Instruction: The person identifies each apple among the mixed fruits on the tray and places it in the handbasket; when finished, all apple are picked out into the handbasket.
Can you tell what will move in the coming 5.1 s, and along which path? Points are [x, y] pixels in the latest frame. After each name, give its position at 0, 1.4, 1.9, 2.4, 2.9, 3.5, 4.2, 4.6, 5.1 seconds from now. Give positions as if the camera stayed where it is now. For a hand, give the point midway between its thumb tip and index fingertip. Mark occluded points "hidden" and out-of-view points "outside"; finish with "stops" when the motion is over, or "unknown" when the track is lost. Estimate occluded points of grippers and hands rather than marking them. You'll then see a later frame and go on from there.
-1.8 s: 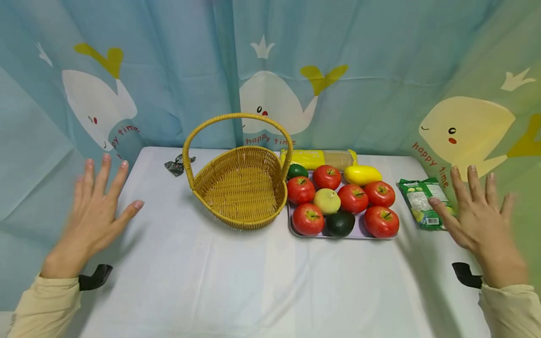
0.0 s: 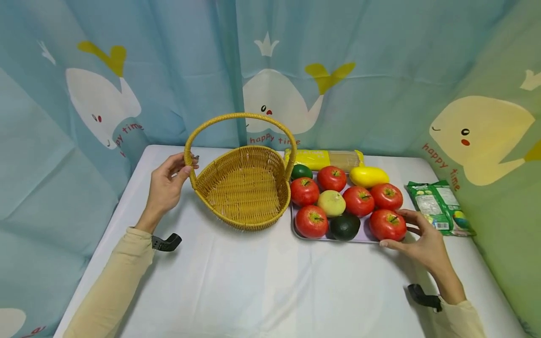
red apple: [387, 225] [392, 220] [379, 208] [348, 199] [324, 190] [311, 185] [294, 183] [285, 185] [271, 181]
right hand: [401, 225] [404, 215] [390, 206] [359, 196] [334, 187] [322, 182] [304, 181] [295, 183] [280, 178]

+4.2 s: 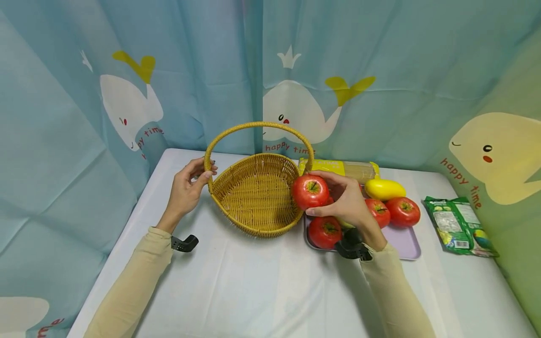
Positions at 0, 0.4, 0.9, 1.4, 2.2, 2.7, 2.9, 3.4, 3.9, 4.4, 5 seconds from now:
red apple: [310, 192] [301, 194] [287, 190] [273, 188] [263, 184] [262, 179] [259, 178] [255, 175] [251, 173] stops
right hand: [320, 191] [311, 193] [296, 187] [281, 189] [272, 184] [269, 179] [267, 179] [262, 176] stops

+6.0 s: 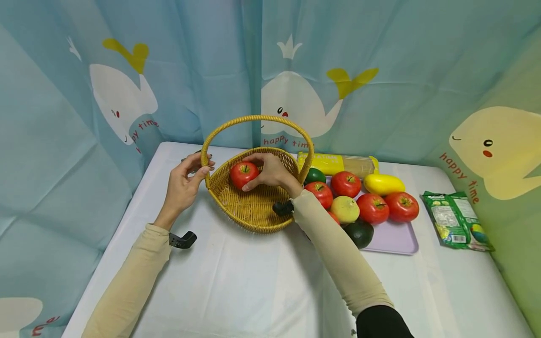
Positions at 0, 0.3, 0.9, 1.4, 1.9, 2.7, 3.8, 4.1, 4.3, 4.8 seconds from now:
right hand: [253, 175] [253, 176] [253, 176] [253, 177] [258, 171] [297, 199] [333, 228] stops

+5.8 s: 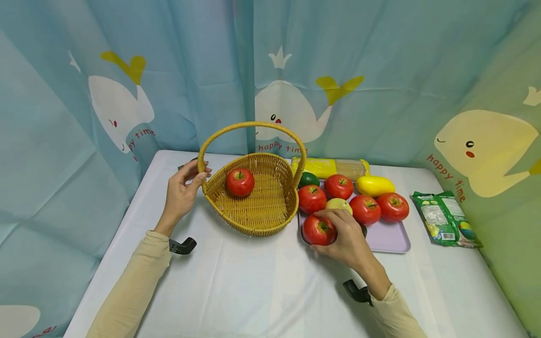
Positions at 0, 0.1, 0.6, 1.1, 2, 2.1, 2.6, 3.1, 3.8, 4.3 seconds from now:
red apple: [319, 230] [319, 230] [321, 225] [321, 219] [314, 202] [312, 201] [297, 193] [286, 187] [270, 174] [265, 170]
right hand: [324, 231] [324, 231] [327, 227] [327, 217] [318, 198] [315, 197] [303, 190] [291, 183] [273, 172] [267, 167]

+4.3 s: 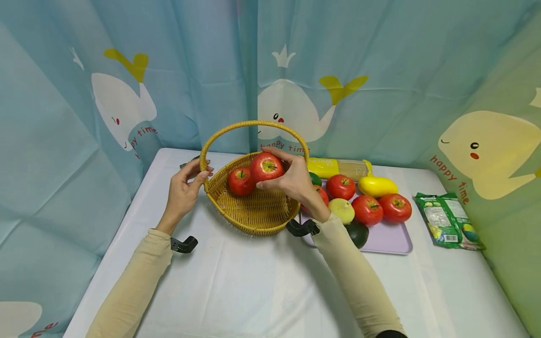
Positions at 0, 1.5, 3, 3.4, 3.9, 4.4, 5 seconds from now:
right hand: [269, 166] [272, 167] [273, 170] [273, 170] [275, 172] [274, 172] [274, 177]

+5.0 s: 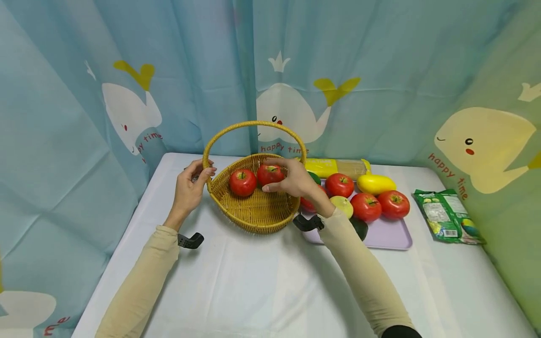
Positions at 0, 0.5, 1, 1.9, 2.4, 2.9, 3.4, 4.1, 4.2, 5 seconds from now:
right hand: [274, 175] [308, 190] [347, 189] [395, 200] [405, 201] [402, 200] [401, 197] [403, 199] [403, 199] [411, 196]

